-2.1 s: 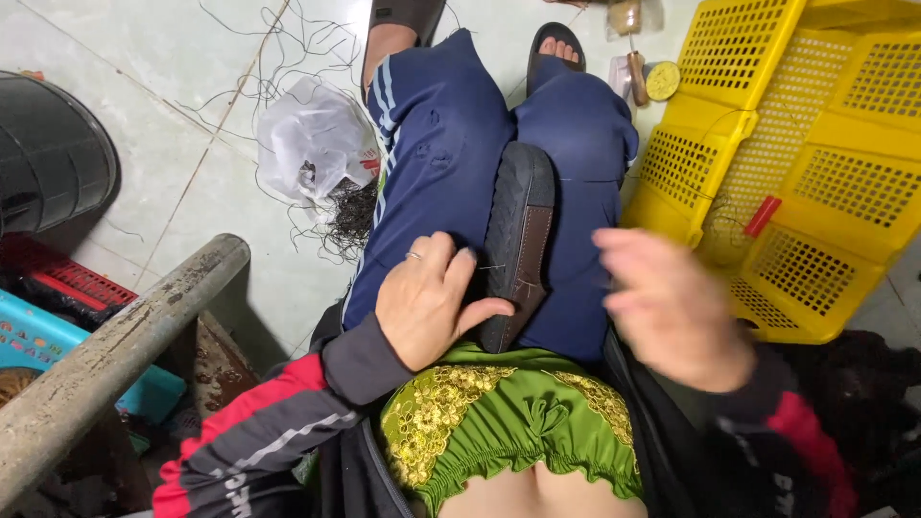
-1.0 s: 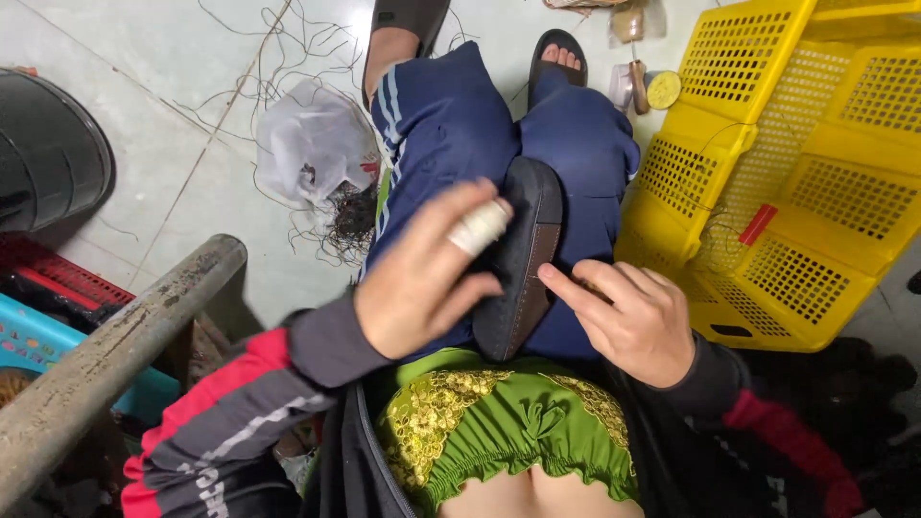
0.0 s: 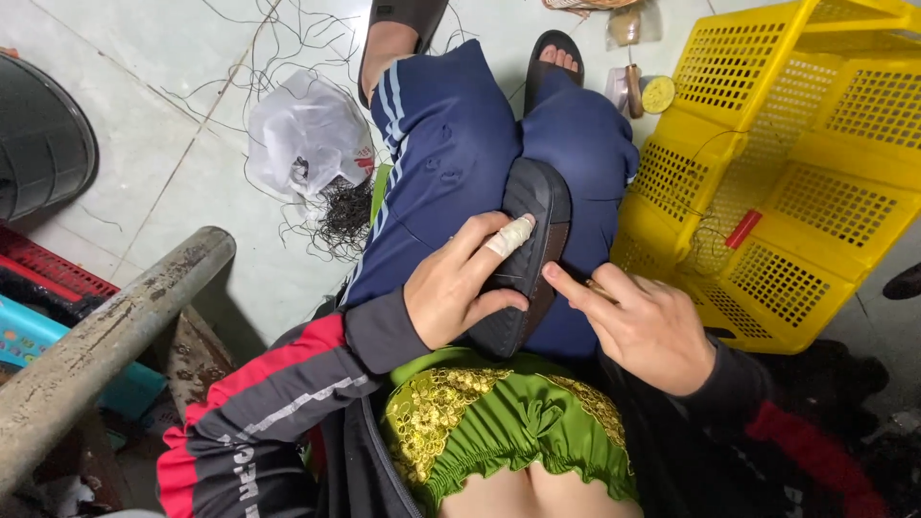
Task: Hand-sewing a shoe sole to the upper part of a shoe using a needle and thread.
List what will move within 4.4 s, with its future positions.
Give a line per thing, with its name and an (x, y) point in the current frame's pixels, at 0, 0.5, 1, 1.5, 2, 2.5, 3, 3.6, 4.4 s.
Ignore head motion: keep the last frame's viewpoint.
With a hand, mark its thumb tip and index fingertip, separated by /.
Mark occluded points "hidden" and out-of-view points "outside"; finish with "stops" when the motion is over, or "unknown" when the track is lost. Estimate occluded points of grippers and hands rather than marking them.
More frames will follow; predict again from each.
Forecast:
black-soled brown sandal: (524, 256) (519, 270) (528, 265) (542, 250) (546, 253) (535, 264) (540, 271) (540, 271) (516, 262)
wooden-handled sewing awl: (590, 288) (573, 299) (579, 303) (586, 307) (585, 292) (595, 316) (594, 318) (607, 295) hidden
left hand: (535, 305)/(526, 220) (525, 316)/(519, 232) (510, 298)/(513, 281) (549, 307)/(560, 293) (566, 313)/(565, 305) (528, 311)/(494, 279) (554, 116)/(579, 162) (537, 307)/(545, 218) (511, 292)/(514, 281)
right hand: (583, 294)/(549, 265) (568, 305)/(533, 277) (557, 298)/(553, 274) (607, 317)/(588, 291) (596, 296)/(579, 287) (573, 316)/(575, 271) (566, 303)/(558, 292) (600, 297)/(560, 266) (548, 286)/(552, 259)

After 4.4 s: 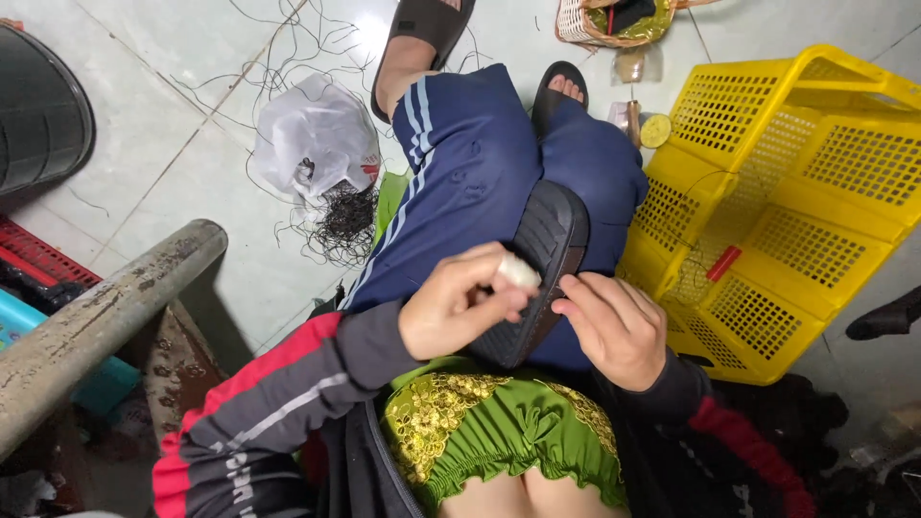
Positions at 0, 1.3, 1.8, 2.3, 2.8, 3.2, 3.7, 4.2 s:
black-soled brown sandal: (534, 273) (560, 272) (560, 272) (552, 270) (544, 264) (539, 270) (523, 280) (532, 276)
wooden-handled sewing awl: hidden (612, 324) (586, 306) (607, 289) (608, 295) (606, 297) hidden hidden
dark sewing thread: hidden (573, 291) (535, 239) (472, 215) (459, 214) (452, 211) hidden hidden
left hand: (529, 302)/(533, 291) (552, 290)/(556, 304) (514, 120)/(518, 151) (551, 293)/(561, 221) (544, 298)/(554, 228) (542, 296)/(546, 230) (532, 305)/(538, 237) (528, 291)/(518, 278)
right hand: (559, 299)/(566, 272) (597, 314)/(586, 307) (581, 312)/(586, 279) (611, 293)/(570, 266) (612, 299)/(567, 271) (611, 300)/(564, 267) (552, 291)/(549, 272) (563, 293)/(562, 269)

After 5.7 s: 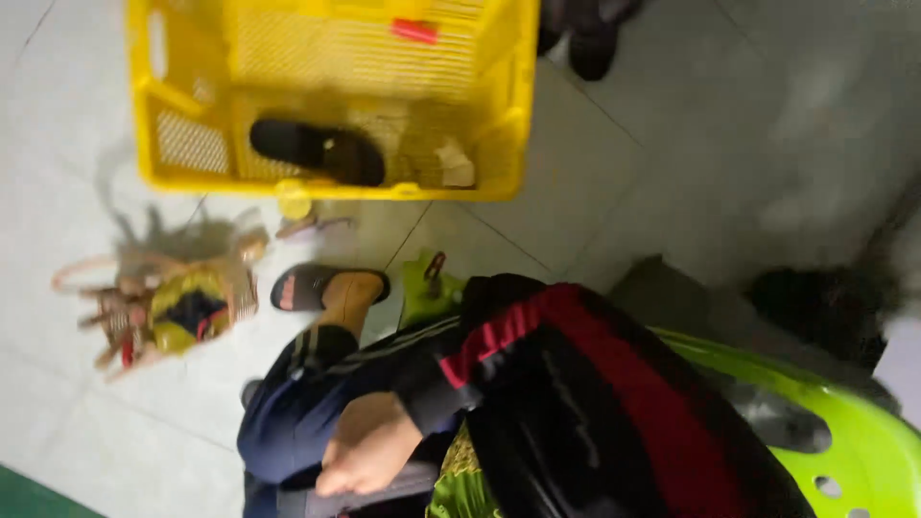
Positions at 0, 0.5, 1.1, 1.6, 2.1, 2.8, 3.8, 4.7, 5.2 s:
black-soled brown sandal: (367, 486) (367, 486) (367, 486) (367, 486) (428, 426) (435, 428) (434, 425) (441, 426) (434, 442)
wooden-handled sewing awl: hidden hidden (485, 421) (489, 410) (494, 408) (460, 420) (466, 419) (500, 410) (505, 448)
dark sewing thread: hidden hidden (438, 414) hidden hidden (434, 436) (449, 432) (454, 426) (446, 443)
right hand: (406, 381)/(397, 378) (419, 389)/(420, 381) (461, 419)/(455, 427) (486, 420)/(447, 412) (494, 413)/(453, 413) (473, 423)/(471, 419) (490, 424)/(472, 418) (512, 421)/(488, 386) (488, 455)/(475, 460)

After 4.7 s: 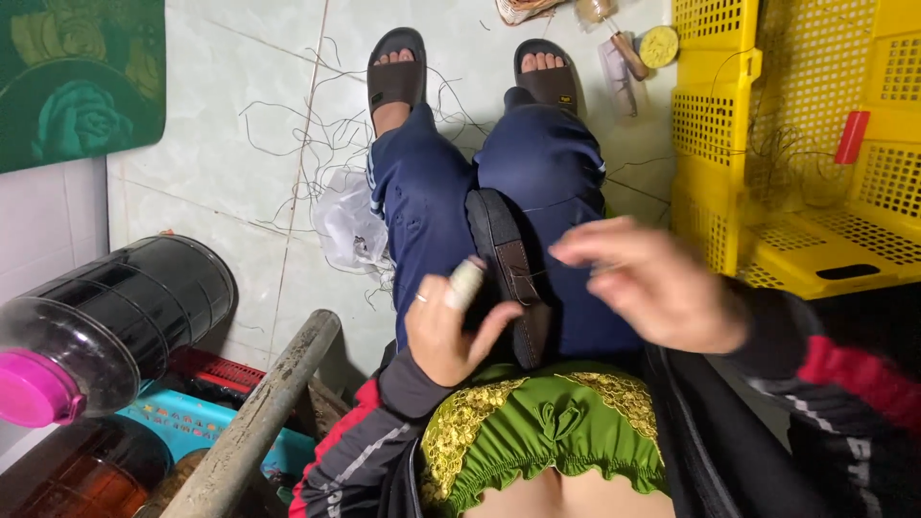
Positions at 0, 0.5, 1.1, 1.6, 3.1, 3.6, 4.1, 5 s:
wooden-handled sewing awl: (600, 268) (587, 309) (573, 261) (574, 265) hidden hidden hidden (560, 288)
dark sewing thread: (530, 276) (523, 294) (461, 263) hidden hidden (523, 267) (520, 258) (500, 273)
left hand: (519, 308)/(488, 264) (432, 246)/(482, 246) (415, 258)/(408, 215) (511, 296)/(481, 229) (517, 278)/(524, 241) (528, 289)/(515, 280) (526, 301)/(516, 282) (368, 117)/(434, 146)
right hand: (614, 281)/(589, 237) (563, 312)/(549, 316) (568, 264)/(522, 256) (571, 266)/(523, 256) (628, 261)/(573, 244) (619, 262)/(603, 247) (611, 261)/(586, 242) (530, 280)/(526, 283)

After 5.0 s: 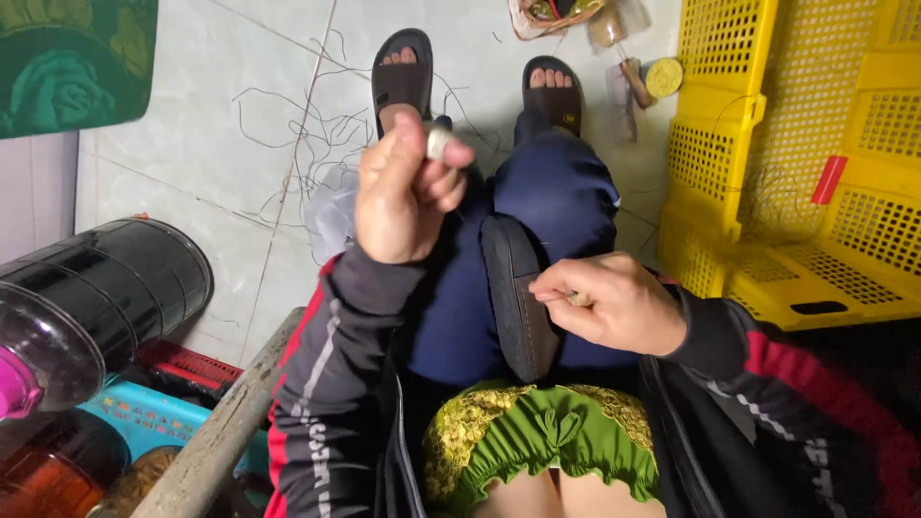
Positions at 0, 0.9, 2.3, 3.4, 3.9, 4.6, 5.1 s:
wooden-handled sewing awl: (573, 298) (578, 268) (561, 303) (580, 290) (590, 299) (586, 279) (579, 290)
dark sewing thread: (515, 279) hidden (534, 277) (531, 282) (526, 286) (470, 264) hidden
left hand: (394, 112)/(457, 147) (510, 308)/(497, 255) (526, 300)/(534, 281) (530, 304)/(509, 271) (466, 258)/(517, 271) (419, 240)/(405, 187) (524, 310)/(503, 246)
right hand: (543, 288)/(539, 291) (595, 273)/(537, 254) (602, 298)/(568, 278) (571, 292)/(555, 252) (564, 302)/(553, 308) (584, 286)/(539, 274) (590, 295)/(542, 278)

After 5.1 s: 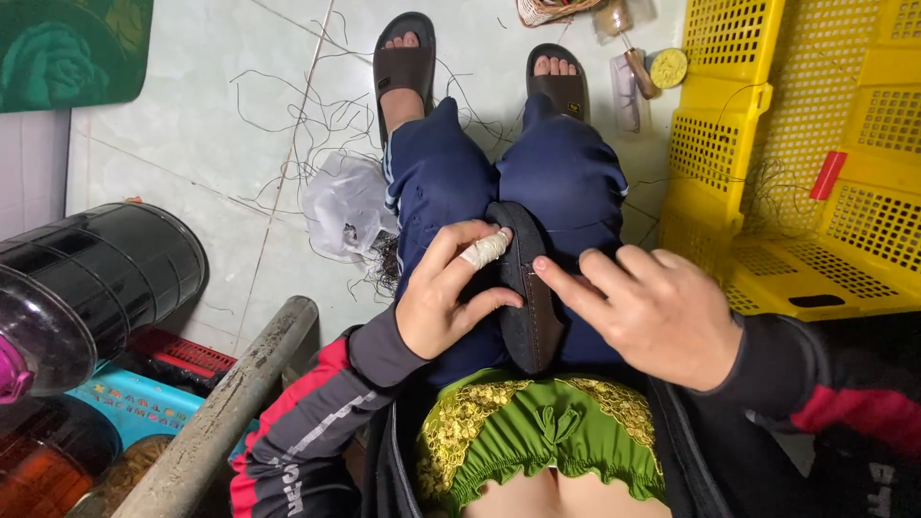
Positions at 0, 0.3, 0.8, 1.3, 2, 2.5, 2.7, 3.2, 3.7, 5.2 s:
black-soled brown sandal: (525, 288) (523, 286) (509, 277) (509, 282) (521, 272) (514, 269) (522, 268) (520, 268) (519, 268) (520, 276)
wooden-handled sewing awl: (581, 278) hidden hidden hidden hidden hidden (557, 296) (546, 285) (559, 269) (565, 268)
dark sewing thread: hidden hidden hidden hidden hidden (548, 227) (540, 248) (537, 249) (536, 243) (540, 238)
left hand: (526, 297)/(507, 232) (527, 294)/(510, 228) (527, 287)/(506, 225) (521, 289)/(498, 233) (515, 274)/(508, 262) (530, 284)/(511, 239) (532, 295)/(500, 234) (533, 293)/(503, 237) (536, 292)/(505, 228) (518, 284)/(499, 245)
right hand: (592, 283)/(545, 265) (558, 273)/(529, 261) (581, 279)/(537, 253) (570, 275)/(519, 262) (551, 264)/(535, 248) (593, 303)/(541, 281) (559, 303)/(550, 294) (535, 286)/(535, 263) (557, 247)/(541, 235) (551, 245)/(538, 248)

